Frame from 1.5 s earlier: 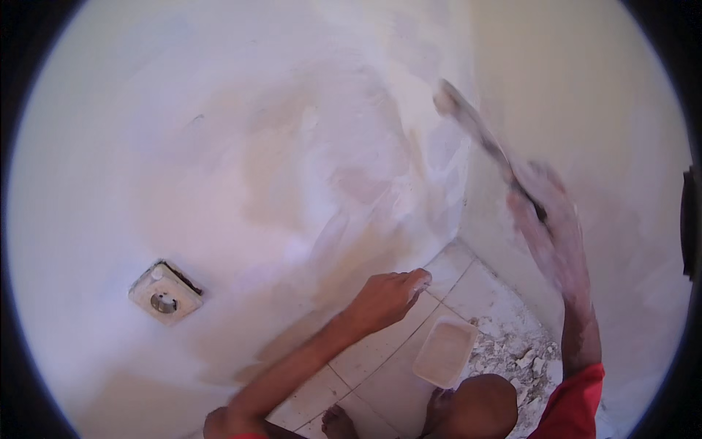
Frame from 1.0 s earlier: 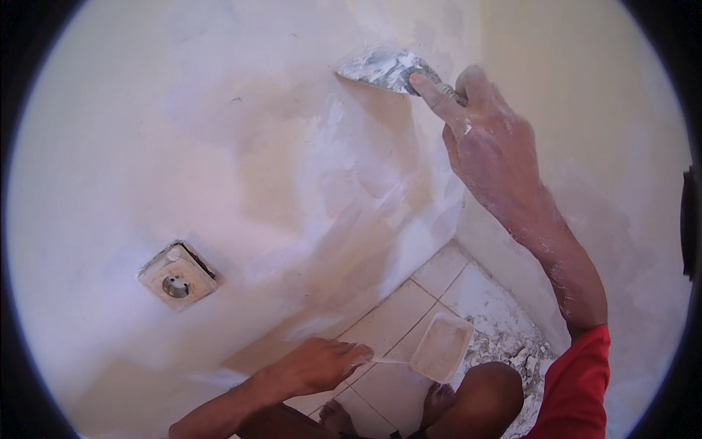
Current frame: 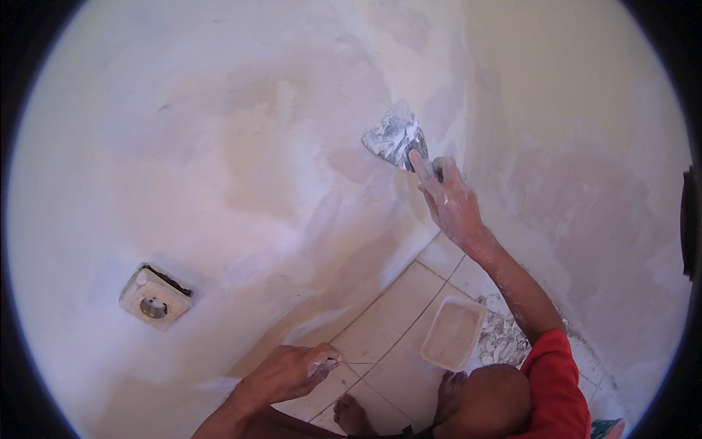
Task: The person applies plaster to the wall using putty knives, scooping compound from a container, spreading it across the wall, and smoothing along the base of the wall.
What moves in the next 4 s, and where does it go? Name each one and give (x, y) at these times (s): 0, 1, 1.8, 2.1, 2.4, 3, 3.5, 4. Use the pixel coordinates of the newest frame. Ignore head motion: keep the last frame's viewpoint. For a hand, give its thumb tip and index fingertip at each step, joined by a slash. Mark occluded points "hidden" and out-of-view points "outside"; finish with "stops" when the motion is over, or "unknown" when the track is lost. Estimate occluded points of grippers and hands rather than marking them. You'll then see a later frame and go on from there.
wide putty knife with dark handle: (404, 146) (423, 263) (446, 293) (475, 154) (429, 85) (413, 126) (430, 103) (416, 101)
green-speckled rectangular putty knife: (346, 363) (359, 278) (390, 269) (366, 280) (371, 295) (356, 304) (351, 310) (347, 314)
left hand: (327, 372)/(336, 356) (339, 274)/(341, 257) (362, 294)/(361, 291) (343, 300)/(339, 289) (347, 310)/(344, 298) (336, 316)/(335, 308) (326, 324)/(323, 313) (323, 327)/(320, 315)
right hand: (429, 189)/(415, 153) (455, 284)/(444, 266) (483, 308)/(463, 310) (500, 210)/(487, 193) (476, 136)/(454, 97) (434, 167)/(425, 132) (451, 154)/(446, 117) (445, 142)/(431, 110)

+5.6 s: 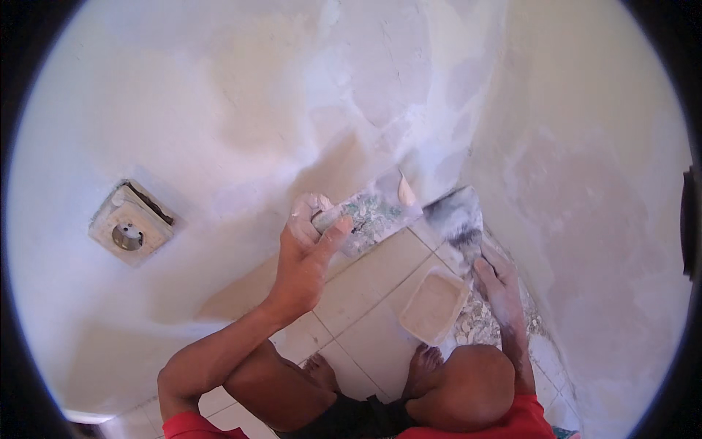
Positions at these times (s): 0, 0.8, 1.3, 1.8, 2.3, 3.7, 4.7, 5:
wide putty knife with dark handle: (463, 227) (506, 107) (469, 7) (429, 4) (404, 2) (451, 203) (491, 227) (444, 3)
green-speckled rectangular putty knife: (371, 217) (374, 251) (368, 270) (370, 271) (370, 268) (392, 217) (389, 223) (394, 245)
left hand: (345, 223)/(337, 210) (349, 259)/(355, 248) (342, 279)/(347, 265) (347, 279)/(354, 264) (349, 273)/(355, 259) (360, 206)/(369, 200) (362, 241)/(368, 226) (375, 260)/(386, 241)
right hand: (478, 262)/(473, 243) (517, 167)/(518, 129) (527, 54)/(498, 6) (506, 34)/(456, 11) (483, 29)/(430, 4) (479, 248)/(472, 213) (520, 268)/(492, 264) (520, 57)/outside

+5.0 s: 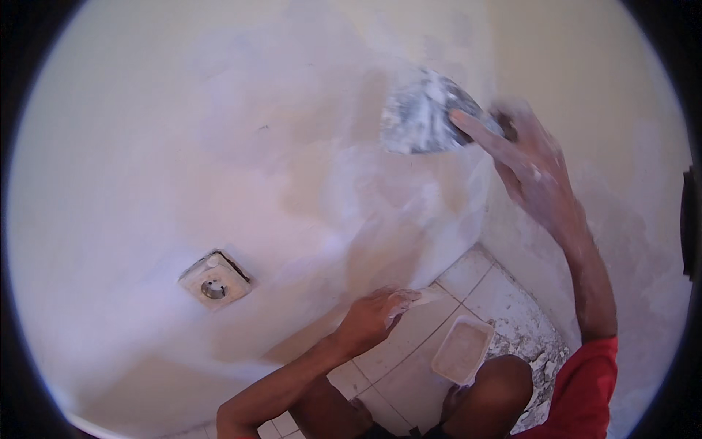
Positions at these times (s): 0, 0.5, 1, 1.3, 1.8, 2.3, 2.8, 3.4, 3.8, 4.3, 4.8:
wide putty knife with dark handle: (437, 115) (385, 97) (437, 84) (492, 171) (451, 254) (467, 291) (454, 77) (408, 32) (393, 113) (392, 216) (395, 51)
green-speckled rectangular putty knife: (417, 300) (410, 300) (401, 302) (390, 289) (395, 277) (423, 269) (411, 304) (407, 324) (397, 332) (377, 337) (378, 342)
left hand: (402, 312)/(410, 296) (395, 312)/(398, 298) (386, 311)/(390, 299) (373, 289)/(371, 284) (372, 268)/(378, 262) (404, 296)/(402, 289) (394, 317)/(402, 303) (384, 331)/(394, 320) (370, 341)/(380, 329) (359, 350)/(367, 334) (357, 352)/(364, 337)
right hand: (497, 143)/(462, 111) (450, 105)/(401, 96) (482, 99)/(447, 87) (509, 211)/(500, 207) (480, 278)/(466, 259) (502, 306)/(481, 309) (494, 131)/(470, 83) (414, 41)/(388, 13) (430, 168)/(405, 121) (410, 260)/(404, 217) (399, 64)/(376, 28)

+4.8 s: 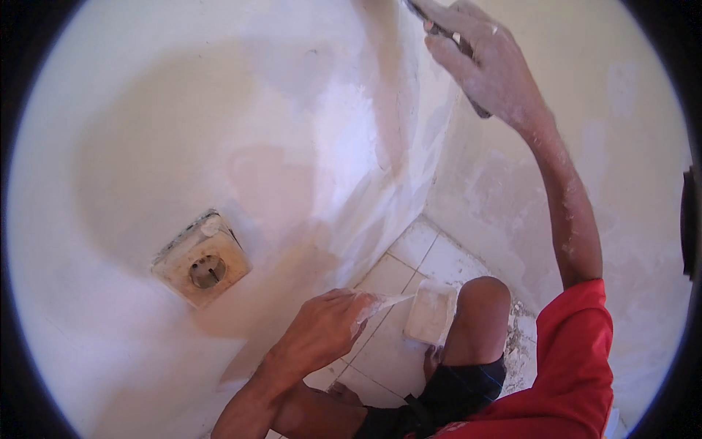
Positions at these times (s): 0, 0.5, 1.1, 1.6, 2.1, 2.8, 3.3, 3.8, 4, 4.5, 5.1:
wide putty knife with dark handle: (437, 27) (388, 204) (430, 262) (447, 238) (446, 250) (401, 176) (375, 224) (386, 181) (386, 185) (394, 208) (380, 203)
green-speckled rectangular putty knife: (386, 302) (373, 298) (384, 268) (387, 249) (375, 258) (337, 287) (321, 301) (322, 306) (319, 308) (321, 306) (324, 310)
left hand: (364, 319)/(371, 300) (358, 318)/(355, 305) (361, 259)/(361, 256) (367, 254)/(355, 250) (355, 280)/(366, 269) (320, 305)/(313, 296) (304, 318)/(296, 309) (303, 321)/(296, 312) (299, 321)/(292, 312) (302, 320)/(296, 311) (305, 323)/(298, 314)
right hand: (442, 39)/(421, 5) (421, 234)/(403, 205) (448, 277)/(439, 257) (463, 263)/(455, 247) (464, 267)/(448, 270) (406, 220)/(411, 188) (388, 254)/(390, 228) (411, 211)/(401, 185) (412, 215)/(400, 190) (418, 236)/(410, 210) (389, 231)/(389, 206)

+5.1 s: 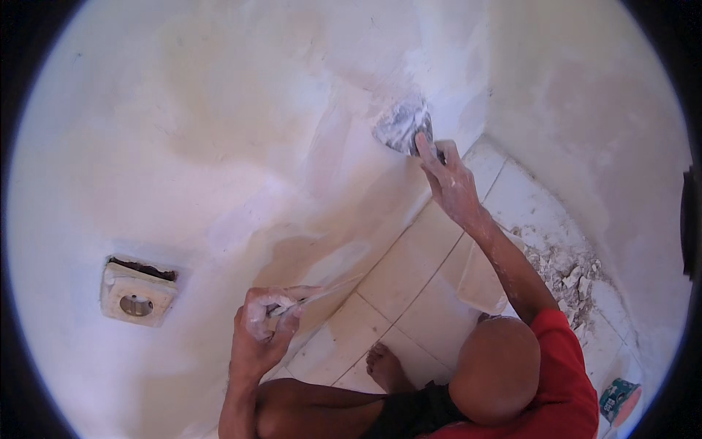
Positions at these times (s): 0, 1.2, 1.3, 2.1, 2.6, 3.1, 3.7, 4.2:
wide putty knife with dark handle: (408, 130) (381, 191) (410, 161) (418, 135) (414, 190) (372, 197) (369, 141) (392, 129)
green-speckled rectangular putty knife: (320, 295) (335, 293) (345, 292) (351, 317) (346, 327) (357, 325) (353, 323) (354, 313)
left hand: (298, 311)/(282, 305) (317, 308)/(309, 297) (314, 307)/(308, 297) (324, 330)/(321, 317) (322, 337)/(314, 322) (335, 335)/(327, 317) (332, 329)/(328, 310) (329, 324)/(319, 306)
right hand: (429, 166)/(419, 134) (404, 232)/(398, 189) (413, 212)/(412, 163) (416, 163)/(420, 119) (411, 205)/(412, 155) (381, 227)/(384, 174) (358, 185)/(372, 131) (383, 169)/(396, 122)

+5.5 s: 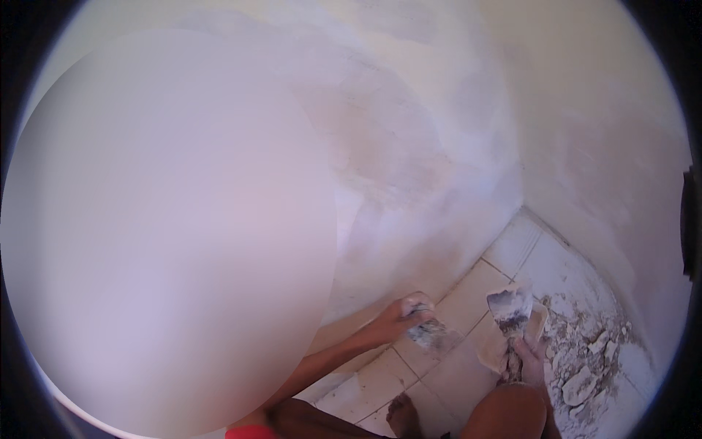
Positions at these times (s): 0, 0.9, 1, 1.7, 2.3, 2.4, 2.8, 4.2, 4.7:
wide putty knife with dark handle: (511, 318) (548, 314) (554, 311) (528, 325) (523, 338) (514, 335) (510, 338) (545, 302) (569, 266)
green-speckled rectangular putty knife: (431, 333) (461, 352) (464, 351) (465, 366) (472, 368) (471, 367) (471, 369) (493, 309) (499, 303)
left hand: (431, 315)/(432, 313) (466, 325)/(463, 328) (469, 325)/(466, 327) (484, 343)/(481, 336) (489, 344)/(486, 337) (489, 344)/(485, 337) (488, 343)/(485, 337) (483, 296)/(487, 288) (482, 294)/(485, 285)
right hand: (519, 339)/(510, 344) (553, 332)/(555, 332) (557, 330)/(559, 330) (542, 329)/(543, 321) (533, 335)/(537, 331) (530, 336)/(535, 331) (523, 343)/(532, 337) (573, 313)/(564, 307) (579, 289)/(580, 278)

